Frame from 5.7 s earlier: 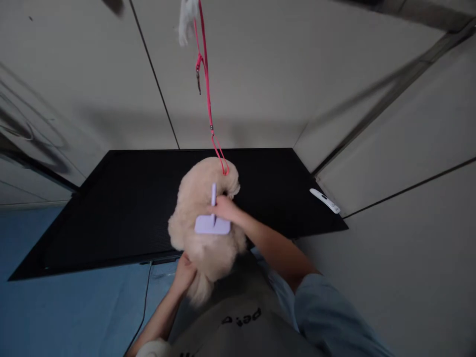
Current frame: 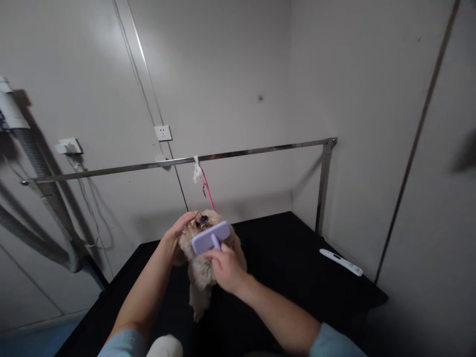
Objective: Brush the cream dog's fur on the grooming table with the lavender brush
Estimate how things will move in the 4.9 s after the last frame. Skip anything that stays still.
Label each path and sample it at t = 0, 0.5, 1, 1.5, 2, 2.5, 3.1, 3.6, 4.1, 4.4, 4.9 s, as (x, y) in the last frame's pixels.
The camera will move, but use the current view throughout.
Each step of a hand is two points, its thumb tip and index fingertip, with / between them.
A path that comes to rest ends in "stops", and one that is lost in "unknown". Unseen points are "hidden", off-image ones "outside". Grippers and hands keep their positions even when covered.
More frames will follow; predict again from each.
lavender slicker brush: (213, 241) (212, 252) (212, 281) (217, 275) (217, 270) (213, 306) (213, 289) (215, 277) (231, 265) (226, 281) (228, 298)
cream fluffy dog: (210, 258) (210, 255) (210, 252) (210, 249) (214, 247) (212, 250) (210, 247) (218, 247) (222, 251) (225, 254) (227, 261)
right hand: (213, 267)/(201, 268) (212, 268)/(211, 257) (206, 274)/(209, 285) (213, 274)/(215, 284) (211, 272)/(213, 280) (206, 295)/(208, 300) (205, 291)/(208, 297) (210, 276)/(212, 284) (227, 260)/(226, 271) (222, 279)/(220, 290) (223, 297)/(221, 311)

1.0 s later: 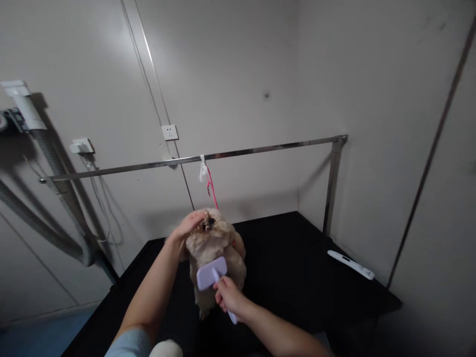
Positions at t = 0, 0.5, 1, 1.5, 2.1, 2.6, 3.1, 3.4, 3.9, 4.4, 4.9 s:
lavender slicker brush: (216, 279) (222, 272) (222, 267) (218, 303) (218, 286) (220, 274) (236, 263) (231, 279) (233, 296) (224, 316) (231, 278)
cream fluffy dog: (215, 250) (215, 247) (219, 245) (217, 248) (215, 244) (222, 245) (227, 249) (230, 252) (232, 259) stops
right hand: (210, 272)/(214, 282) (218, 272)/(220, 282) (215, 269)/(218, 277) (211, 292)/(213, 297) (210, 288)/(213, 294) (215, 273)/(217, 282) (232, 258)/(231, 269) (226, 276)/(225, 287) (228, 295)/(226, 308) (217, 299)/(220, 310) (224, 279)/(226, 286)

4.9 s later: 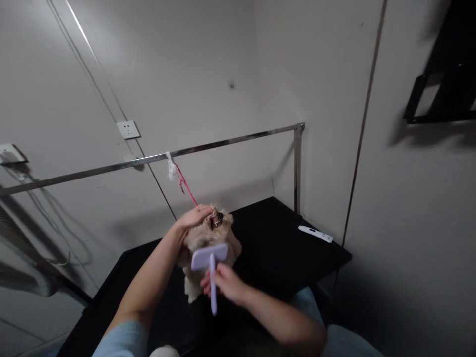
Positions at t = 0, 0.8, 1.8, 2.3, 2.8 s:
lavender slicker brush: (212, 267) (212, 269) (212, 244) (206, 264) (202, 291)
left hand: (217, 207)/(216, 220) (212, 210)/(211, 223) (212, 209)/(208, 220) (209, 203)/(207, 210) (207, 201)/(205, 210)
right hand: (205, 270)/(208, 275) (205, 272)/(207, 277) (203, 259)/(207, 262) (201, 269)/(201, 275) (196, 282)/(199, 289)

